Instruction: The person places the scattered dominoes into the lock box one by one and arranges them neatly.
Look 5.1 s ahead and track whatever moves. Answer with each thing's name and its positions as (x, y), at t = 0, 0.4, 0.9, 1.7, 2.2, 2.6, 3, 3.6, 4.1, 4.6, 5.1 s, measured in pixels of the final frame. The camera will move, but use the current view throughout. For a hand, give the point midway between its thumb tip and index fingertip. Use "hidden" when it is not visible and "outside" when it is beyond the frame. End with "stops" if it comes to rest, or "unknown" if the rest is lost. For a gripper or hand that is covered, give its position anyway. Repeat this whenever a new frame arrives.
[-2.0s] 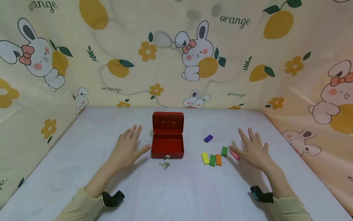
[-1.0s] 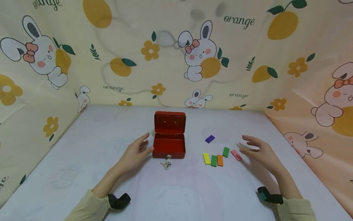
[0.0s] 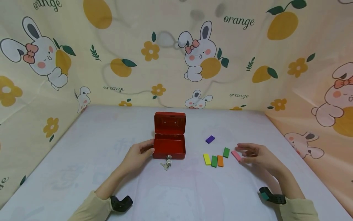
pink domino: (237, 156) (237, 156) (237, 156) (237, 156) (237, 156) (237, 156) (237, 156) (237, 156) (237, 155) (234, 151) (224, 146)
right hand: (241, 152) (241, 152) (241, 154) (240, 154) (240, 154) (240, 154) (241, 154) (240, 153) (240, 152) (237, 148) (227, 145)

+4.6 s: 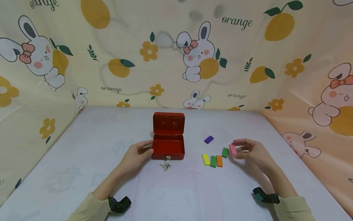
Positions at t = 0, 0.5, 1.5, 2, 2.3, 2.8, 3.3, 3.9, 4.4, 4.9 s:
pink domino: (233, 150) (223, 145) (190, 140) (168, 140) (160, 141) (158, 144) stops
right hand: (236, 148) (225, 145) (194, 140) (172, 139) (164, 139) (162, 142) (163, 144) (163, 143) (163, 142) (164, 140)

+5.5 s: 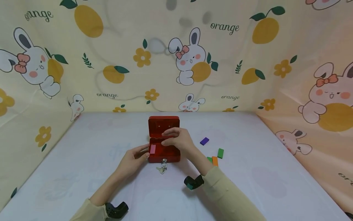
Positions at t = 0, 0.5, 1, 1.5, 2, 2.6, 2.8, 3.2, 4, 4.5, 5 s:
right hand: (167, 138) (179, 135) (198, 141) (222, 143) (226, 148) (224, 150) stops

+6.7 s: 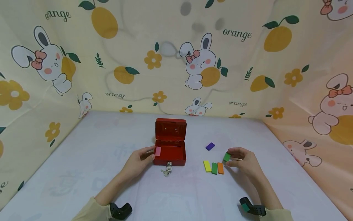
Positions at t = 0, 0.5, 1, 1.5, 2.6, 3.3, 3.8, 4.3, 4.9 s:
green domino: (227, 158) (226, 157) (224, 157) (221, 157) (218, 156) (212, 153) (204, 151) (194, 149) (183, 149)
right hand: (230, 155) (229, 155) (228, 155) (224, 155) (221, 156) (215, 153) (208, 151) (198, 149) (187, 149)

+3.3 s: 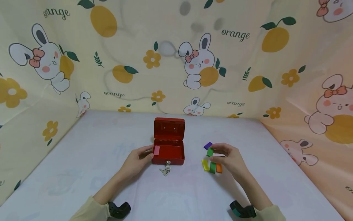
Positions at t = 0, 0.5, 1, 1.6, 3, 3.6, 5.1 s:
green domino: (210, 152) (203, 150) (193, 148) (182, 148) (170, 148) (165, 147) (162, 148)
right hand: (213, 152) (206, 150) (197, 148) (185, 148) (174, 148) (169, 147) (166, 147)

